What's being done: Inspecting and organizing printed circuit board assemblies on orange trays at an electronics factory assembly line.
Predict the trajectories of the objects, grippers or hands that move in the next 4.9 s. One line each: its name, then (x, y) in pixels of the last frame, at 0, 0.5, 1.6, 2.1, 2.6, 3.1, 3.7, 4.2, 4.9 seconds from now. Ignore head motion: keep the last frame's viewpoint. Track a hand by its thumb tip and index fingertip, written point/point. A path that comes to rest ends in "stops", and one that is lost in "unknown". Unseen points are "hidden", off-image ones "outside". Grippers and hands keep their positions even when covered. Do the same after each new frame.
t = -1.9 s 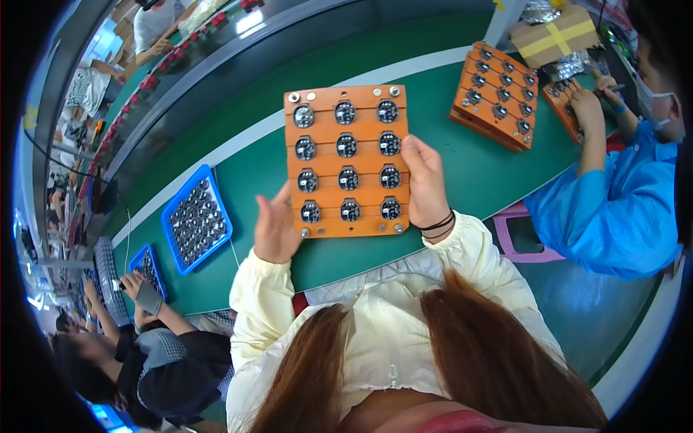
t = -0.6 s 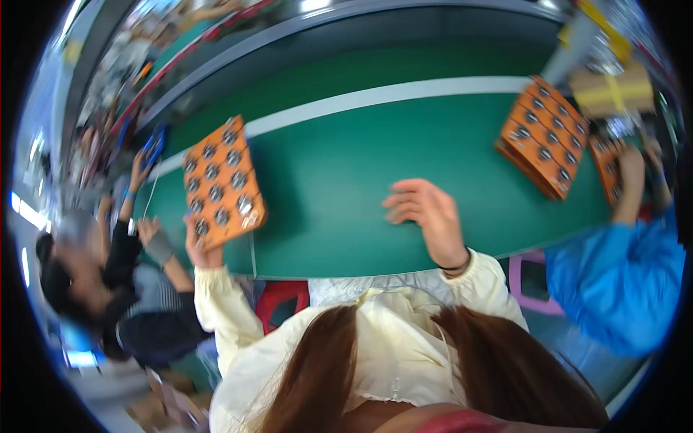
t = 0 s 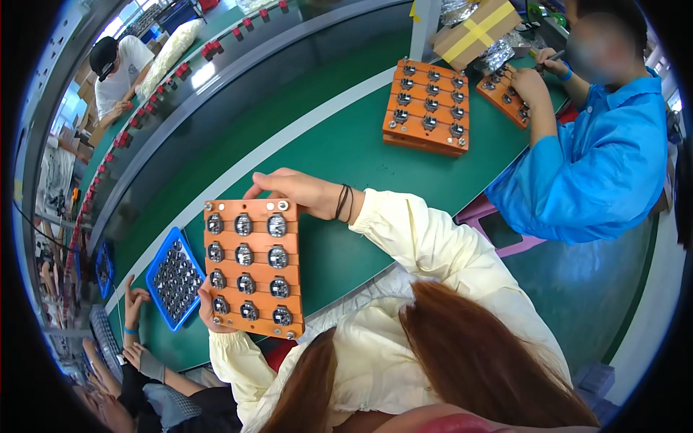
orange tray of circuit boards: (252, 266) (272, 261) (204, 256) (194, 250) (196, 251) (202, 250) stops
left hand: (195, 289)/(220, 261) (190, 285)/(225, 258) (147, 254)/(161, 254) (149, 236)/(157, 244) (157, 216)/(146, 212) (324, 186)/(312, 153) (399, 249)/(407, 220) stops
right hand: (256, 175)/(249, 200) (293, 210)/(288, 220) (208, 248)/(212, 253) (193, 260)/(213, 230) (193, 262)/(207, 231) (311, 305)/(279, 299) (398, 265)/(387, 276) (442, 199)/(426, 204) (571, 233)/(575, 235)

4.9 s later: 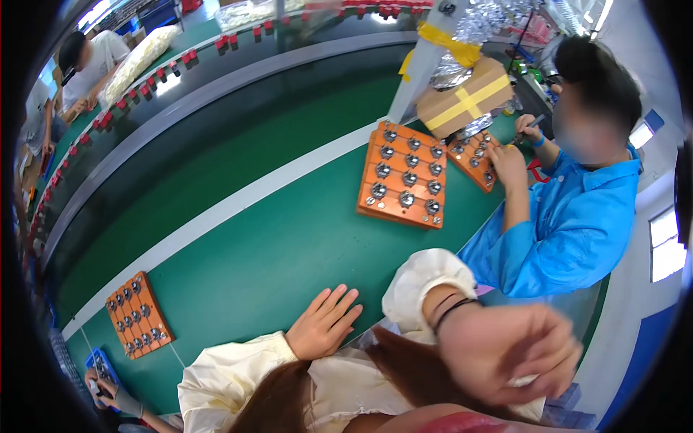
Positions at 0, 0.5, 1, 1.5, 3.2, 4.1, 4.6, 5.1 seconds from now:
right hand: (540, 397)/(544, 398) (501, 429)/(481, 431) (509, 421)/outside (538, 421)/(499, 425) outside unknown

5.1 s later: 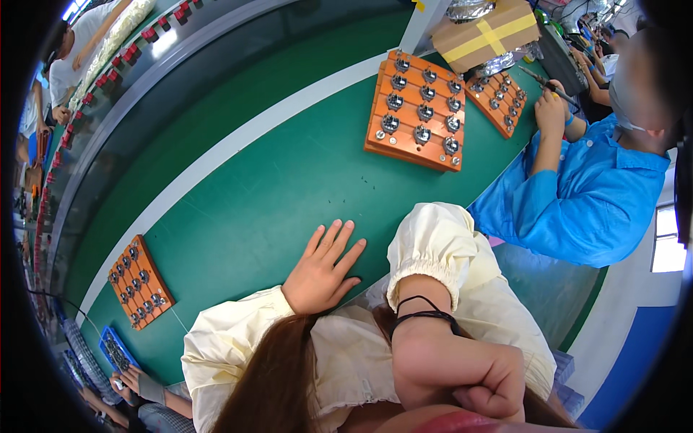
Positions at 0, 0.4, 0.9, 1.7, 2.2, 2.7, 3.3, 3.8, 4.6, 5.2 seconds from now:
orange tray of circuit boards: (497, 100) (497, 100) (497, 100) (497, 100) (270, 141) (258, 158) (245, 277) (262, 269) (244, 213) (249, 216)
left hand: (351, 281)/(364, 243) (355, 280)/(364, 242) (356, 279)/(364, 241) (233, 180)/(286, 157) (264, 173)/(266, 152) (247, 191)/(243, 166) (188, 243)/(207, 219) (194, 235)/(220, 185) (165, 223)/(204, 183) (168, 221)/(210, 183)
right hand: outside outside/(451, 430) (477, 430)/(448, 423) (337, 159)/(325, 140) (334, 166)/(312, 170) (390, 330)/(383, 335) (291, 171)/(277, 130) (263, 225)/(257, 237) (281, 169)/(259, 175) (281, 173)/(261, 180)

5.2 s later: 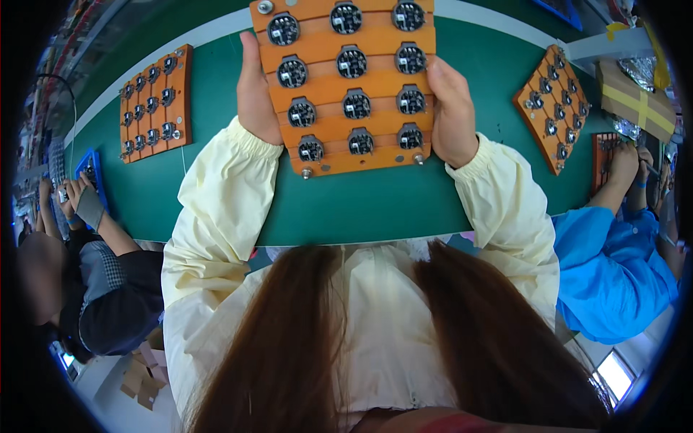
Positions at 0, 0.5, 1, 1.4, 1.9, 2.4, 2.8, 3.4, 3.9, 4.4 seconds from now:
blue plastic tray of round parts: (558, 10) (558, 10) (558, 10) (558, 10) (558, 10) outside outside (489, 70) (477, 58) (477, 58)
left hand: (244, 36)/(327, 23) (254, 34)/(330, 27) (242, 39)/(323, 24) (231, 51)/(334, 34) (256, 45)/(340, 34) (271, 44)/(339, 35) (259, 41)/(337, 32) (217, 50)/(294, 23) (218, 44)/(308, 21) unknown
right hand: (434, 62)/(398, 55) (438, 64)/(399, 59) (440, 70)/(403, 59) (439, 70)/(402, 59) outside outside (469, 6)/(466, 12) (488, 137)/(476, 132) (464, 149)/(445, 158) (496, 54)/(472, 45)

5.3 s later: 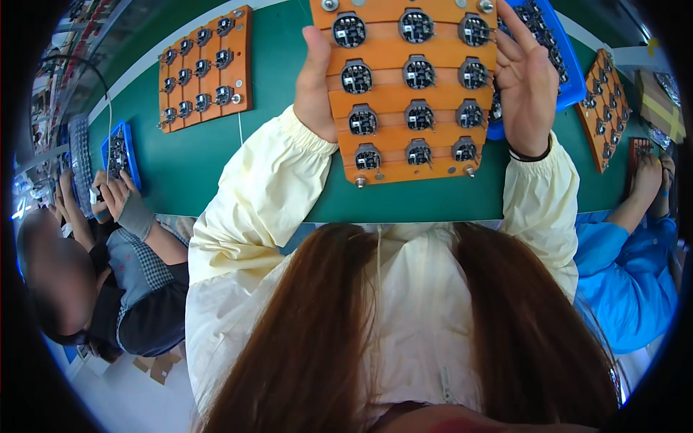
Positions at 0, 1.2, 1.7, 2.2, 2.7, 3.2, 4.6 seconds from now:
orange tray of circuit boards: (416, 87) (409, 83) (403, 85) (403, 86) (414, 89) (405, 86) (400, 86)
right hand: (545, 51)/outside (545, 59)/outside (532, 57)/outside (527, 53)/outside (555, 125)/outside unknown

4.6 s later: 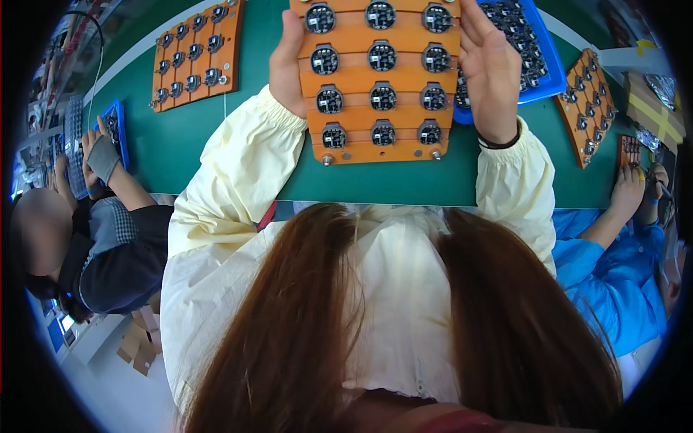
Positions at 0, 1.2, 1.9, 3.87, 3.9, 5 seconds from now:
orange tray of circuit boards: (381, 71) (380, 77) (374, 28) (182, 47) (184, 47) (192, 47)
blue plastic tray of round parts: (516, 50) (516, 50) (516, 50) (516, 50) (516, 50) (483, 39)
right hand: (515, 48)/outside (477, 14)/(444, 6) (504, 34)/(480, 6) (546, 71)/(507, 42) (548, 71)/(508, 41) (544, 39)/(546, 28)

